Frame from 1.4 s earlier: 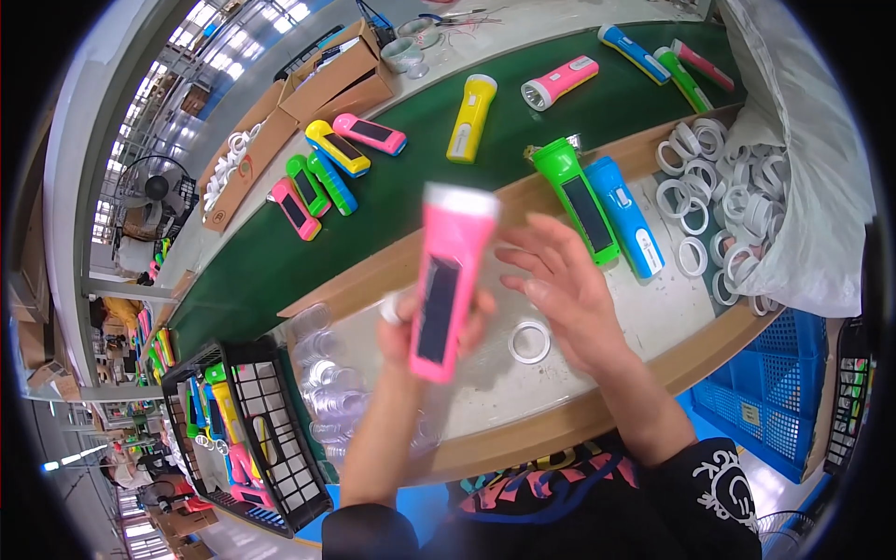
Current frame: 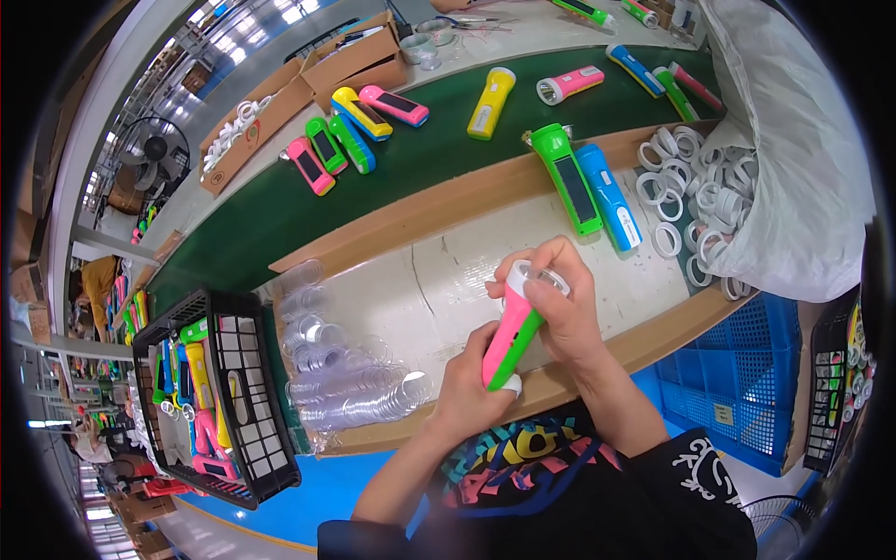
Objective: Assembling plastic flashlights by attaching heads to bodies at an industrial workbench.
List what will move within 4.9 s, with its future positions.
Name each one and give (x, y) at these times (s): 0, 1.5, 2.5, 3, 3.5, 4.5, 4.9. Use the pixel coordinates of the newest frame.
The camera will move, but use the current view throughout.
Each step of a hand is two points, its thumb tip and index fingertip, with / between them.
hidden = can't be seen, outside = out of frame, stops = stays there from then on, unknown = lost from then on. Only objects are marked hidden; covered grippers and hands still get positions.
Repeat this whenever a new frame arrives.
pink and green flashlight with white rim: (514, 329) (526, 124) stops
green and yellow flashlight: (567, 179) (567, 179) (491, 319) (450, 341) (474, 335) (499, 415) (489, 366)
white head ring with lens: hidden (501, 299) (545, 278) (543, 284) (534, 285) (559, 401) (543, 332)
left hand: (514, 378)/(497, 323) (467, 285)/(475, 272) (461, 376)/(455, 302) (409, 346)/(440, 332) (433, 341)/(460, 339) (465, 428)/(478, 370) (476, 400)/(483, 336)
right hand: (527, 281)/(535, 269) (525, 265)/(508, 291) (577, 253)/(546, 253) (577, 259)/(541, 246) (569, 263)/(534, 247) (583, 372)/(544, 314) (563, 308)/(513, 292)

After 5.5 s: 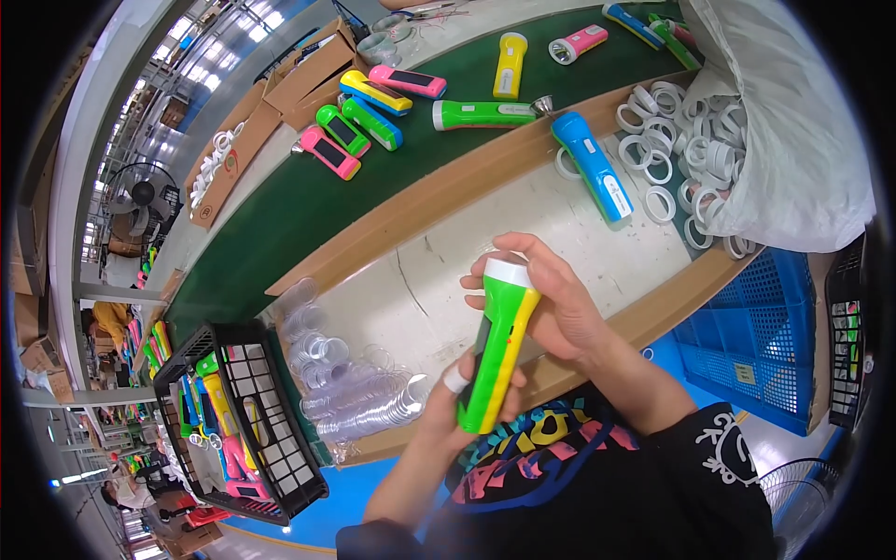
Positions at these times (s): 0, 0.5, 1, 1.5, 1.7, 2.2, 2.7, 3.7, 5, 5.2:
green and yellow flashlight: (497, 344) (520, 349) (442, 251) (447, 145) stops
blue and pink flashlight: (407, 81) (407, 81) (407, 81) (407, 81) (407, 81) (407, 81) (429, 72) (366, 272) (358, 387) (409, 374)
white head ring with lens: (510, 272) (514, 335) (411, 192) (438, 151) stops
white head ring with lens: hidden hidden hidden hidden (507, 296) (516, 259) (538, 249) (505, 264) (476, 346) (511, 325)
left hand: (465, 356)/(504, 341) (532, 398)/(513, 354) (443, 276)/(443, 259) (333, 290)/(330, 279) (343, 287)/(345, 284) (490, 245)/(489, 234) (452, 79)/(462, 53) (336, 338)/(293, 243) (335, 446)/(265, 368) (391, 424)/(326, 366)
right hand: (536, 262)/(495, 242) (547, 307)/(542, 297) (638, 202)/(649, 184) (620, 231)/(616, 222) (511, 303)/(491, 267) (511, 289)/(517, 213) (528, 285)/(535, 215) (490, 303)/(506, 213) (476, 386)/(456, 314) (477, 376)/(459, 297)

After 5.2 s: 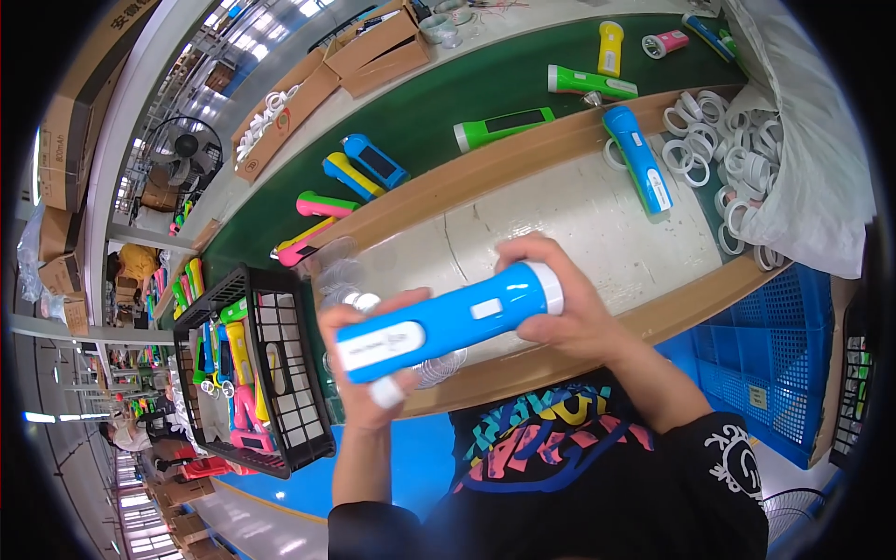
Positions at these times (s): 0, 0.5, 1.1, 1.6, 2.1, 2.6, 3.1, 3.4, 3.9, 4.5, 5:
blue and pink flashlight: (445, 322) (488, 327) (508, 283) (524, 293) (521, 300) (528, 265) (529, 312) (548, 337) (540, 288) (553, 306) (529, 284)
white head ring with lens: (547, 288) (534, 277) (564, 264) (573, 268) (543, 270) (551, 237) (540, 249) (563, 268) (559, 245) (568, 262) (549, 230)
left hand: (419, 375)/(359, 312) (467, 378)/(470, 313) (466, 335)/(488, 280) (492, 333)/(501, 290) (511, 349)/(504, 292) (495, 319)/(533, 260) (540, 355)/(529, 292) (554, 410)/(573, 343) (549, 338)/(520, 290) (558, 362)/(550, 323) (518, 304)/(537, 281)
right hand: (510, 335)/(500, 257) (519, 273)/(494, 272) (550, 215)/(519, 230) (573, 223)/(530, 218) (543, 247)/(518, 245) (549, 222)/(533, 236) (549, 236)/(529, 222) (590, 257)/(559, 248) (565, 223)/(555, 222) (577, 256)/(571, 250) (587, 211)/(562, 217)

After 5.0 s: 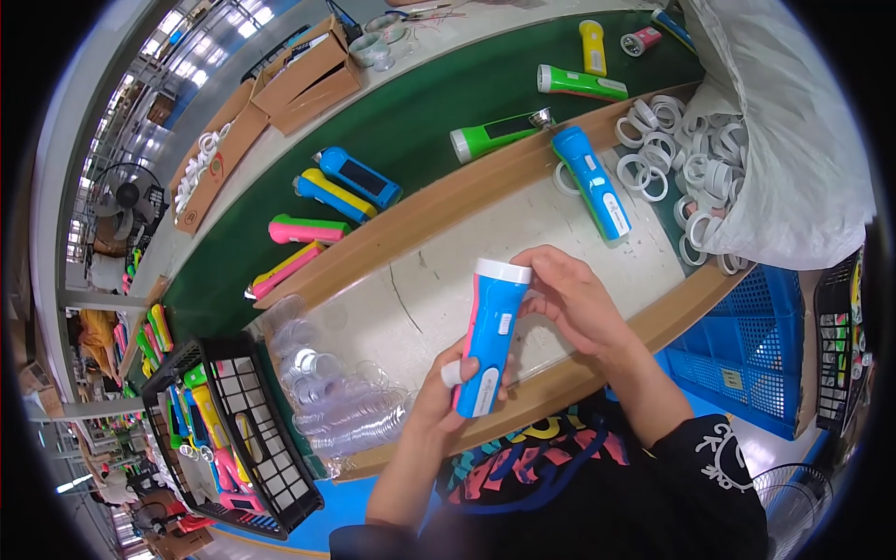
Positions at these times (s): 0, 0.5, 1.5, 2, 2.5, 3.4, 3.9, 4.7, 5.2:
blue and pink flashlight: (489, 336) (444, 121) stops
blue and green flashlight: (591, 183) (591, 183) (591, 183) (568, 188) (491, 348) (486, 330) (478, 327) (473, 380) (463, 482)
white head ring with lens: (504, 270) (411, 98) stops
white head ring with lens: (567, 178) (573, 175) (604, 272) (652, 259) (558, 272) (518, 290) (515, 290) (533, 345) hidden
left hand: (480, 359)/(497, 325) (345, 257)/(338, 232) (521, 223)/(514, 197) (557, 217)/(525, 174) (459, 381)/(460, 314) (441, 373)/(466, 324) (446, 368)/(464, 320) (459, 403)/(460, 343) (485, 484)/(507, 426)
right hand: (544, 252)/(518, 260) (575, 194)/(577, 191) (606, 250)/(595, 274) (653, 243)/(622, 240) (573, 240)/(533, 230) (517, 265)/(486, 262) (503, 247)/(474, 270) (514, 294)/(471, 300) (543, 475)/(514, 461)

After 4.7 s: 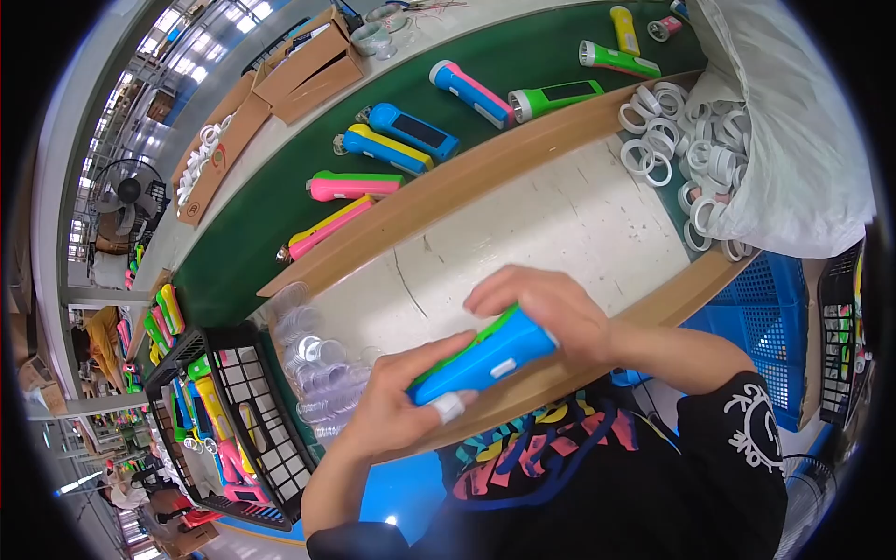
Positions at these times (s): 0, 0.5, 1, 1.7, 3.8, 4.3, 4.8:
blue and green flashlight: (483, 357) (475, 460) (483, 378) (489, 325) (316, 121) stops
white head ring with lens: (543, 321) hidden hidden (510, 266) (289, 127) stops
left hand: (466, 387)/(467, 325) (494, 469)/(516, 408) (469, 410)/(469, 355) (489, 358)/(479, 324) unknown
right hand: (521, 273)/(477, 282) (554, 456)/(525, 442) (516, 314)/(479, 309) (517, 230)/(483, 245) unknown

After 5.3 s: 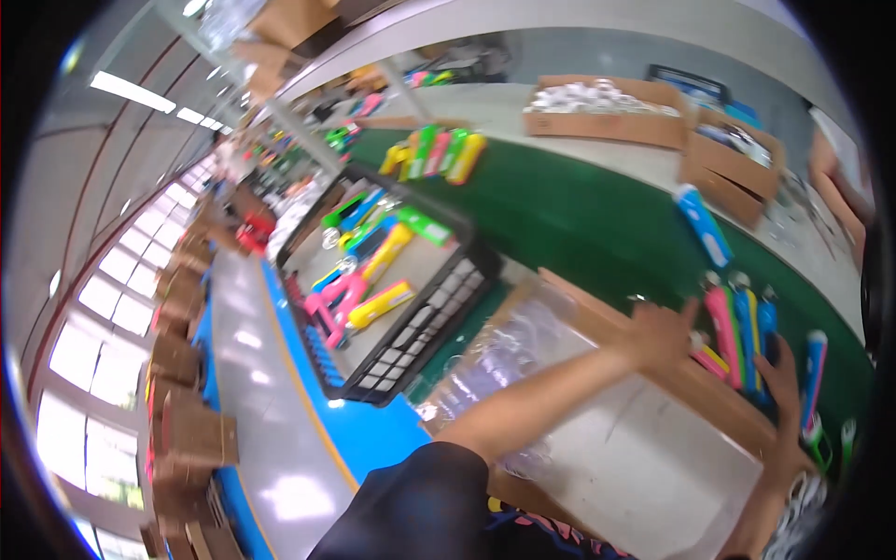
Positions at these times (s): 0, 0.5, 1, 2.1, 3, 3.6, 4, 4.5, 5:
yellow and pink flashlight: (707, 357) (711, 273) (647, 308) (602, 337) (602, 337) (604, 335) (554, 439) (547, 467) (629, 479)
green and pink flashlight body: (725, 329) (721, 294) (656, 349) stops
yellow and blue flashlight body: (748, 336) (735, 313) (680, 356) (676, 368) stops
blue and green flashlight body: (767, 332) (761, 315) (713, 365) (691, 399) stops
white head ring with lens: hidden hidden hidden (632, 472) (610, 433) (631, 431) (627, 436) (630, 445) (676, 429)
left hand: (685, 340)/(681, 305) (730, 329)/(713, 264) (658, 372)/(663, 294) (533, 317)/(549, 311) (602, 424)/(614, 414) (587, 361)/(579, 312) (496, 468)/(531, 398) (515, 479)/(542, 434) (499, 474)/(523, 428)
right hand: (755, 356)/(766, 332) (752, 331)/(749, 319) (721, 368)/(709, 360) (628, 471)/(631, 463) (635, 428)/(611, 414) (659, 430)/(629, 415) (657, 432)/(627, 419) (654, 442)/(641, 412) (688, 438)/(676, 411)

